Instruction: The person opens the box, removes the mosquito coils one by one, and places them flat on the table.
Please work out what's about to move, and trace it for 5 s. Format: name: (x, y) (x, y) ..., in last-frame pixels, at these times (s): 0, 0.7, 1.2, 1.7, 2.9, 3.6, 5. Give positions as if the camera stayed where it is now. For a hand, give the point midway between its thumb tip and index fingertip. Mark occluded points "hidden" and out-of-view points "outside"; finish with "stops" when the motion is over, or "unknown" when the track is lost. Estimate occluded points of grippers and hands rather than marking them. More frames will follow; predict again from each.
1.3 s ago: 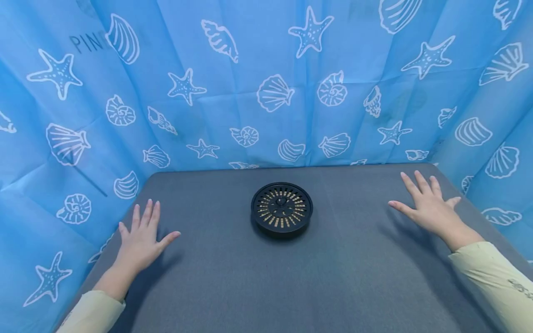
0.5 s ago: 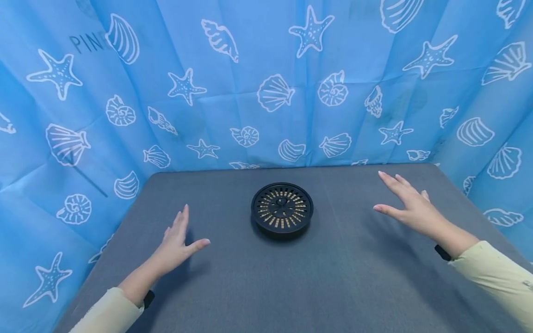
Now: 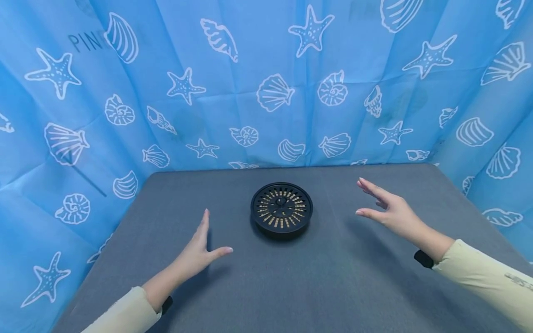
left hand: (224, 227) (244, 227) (255, 221) (260, 213) (264, 212) stops
right hand: (363, 196) (337, 203) (323, 197) (304, 198) (282, 193) (284, 194) (282, 198)

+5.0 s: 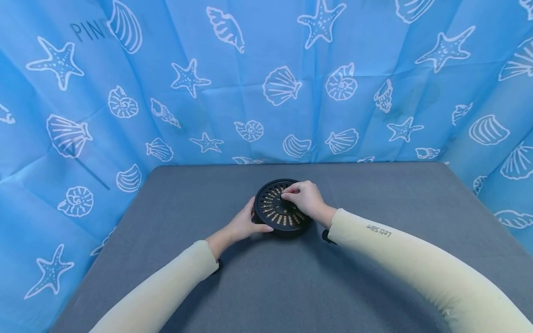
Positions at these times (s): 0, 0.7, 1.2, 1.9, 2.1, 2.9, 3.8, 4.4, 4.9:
black slotted round lid: (284, 204) (286, 195) (306, 185) (325, 183) (327, 182) (346, 181) (359, 184) (361, 190) (361, 192)
right hand: (288, 195) (292, 184) (311, 173) (330, 170) (333, 170) (351, 169) (366, 173) (368, 178) (368, 181)

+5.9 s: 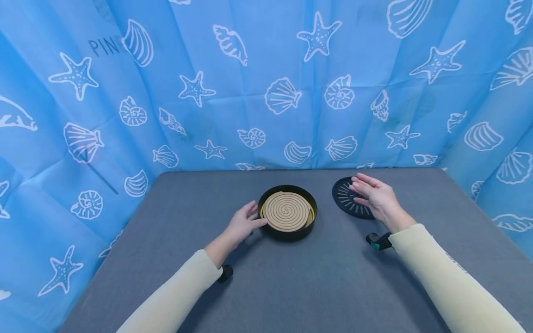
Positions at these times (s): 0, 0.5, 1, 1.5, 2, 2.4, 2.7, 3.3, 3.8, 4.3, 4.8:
left hand: (266, 209) (261, 202) (269, 196) (273, 192) (276, 190) (277, 190) (278, 190) (281, 190) (283, 186) (285, 183) (287, 184)
right hand: (361, 178) (336, 193) (320, 203) stops

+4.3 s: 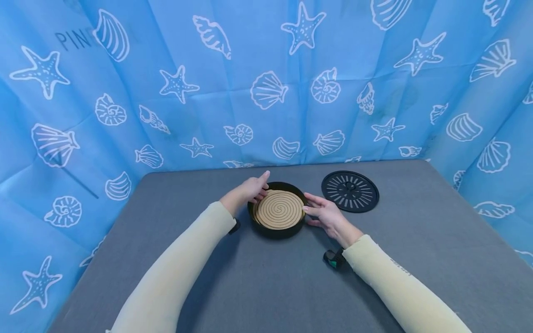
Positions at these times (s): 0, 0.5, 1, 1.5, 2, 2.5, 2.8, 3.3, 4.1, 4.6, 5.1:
tan spiral mosquito coil: (280, 209) (280, 209) (281, 208) (279, 208) (279, 208) (279, 208) (278, 206) (275, 204) (256, 194) (245, 193) (236, 192)
left hand: (274, 180) (276, 180) (273, 180) (273, 185) (277, 190) (275, 197) (272, 195) (267, 194) (245, 189) (233, 189) (224, 189)

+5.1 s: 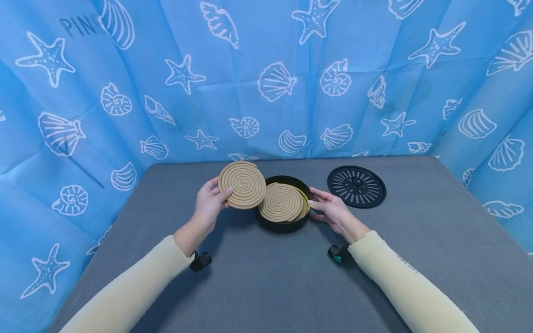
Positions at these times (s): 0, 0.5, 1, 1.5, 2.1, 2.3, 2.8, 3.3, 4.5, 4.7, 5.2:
tan spiral mosquito coil: (242, 185) (230, 184) (224, 182) (230, 179) (233, 181) (234, 183) stops
left hand: (230, 182) (219, 182) (213, 181) (221, 176) (224, 180) (223, 183) (219, 188) (213, 188) (218, 191) (225, 191) (249, 193)

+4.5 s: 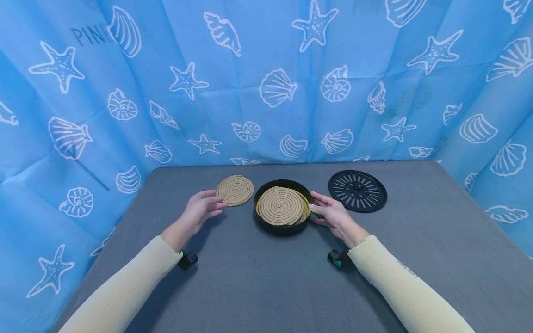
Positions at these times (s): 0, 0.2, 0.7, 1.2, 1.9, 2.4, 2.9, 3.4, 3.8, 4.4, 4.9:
left hand: (219, 194) (226, 194) (250, 195) (260, 185) (270, 179) (270, 179) (271, 180) (280, 191) (282, 196) (277, 192) (266, 190)

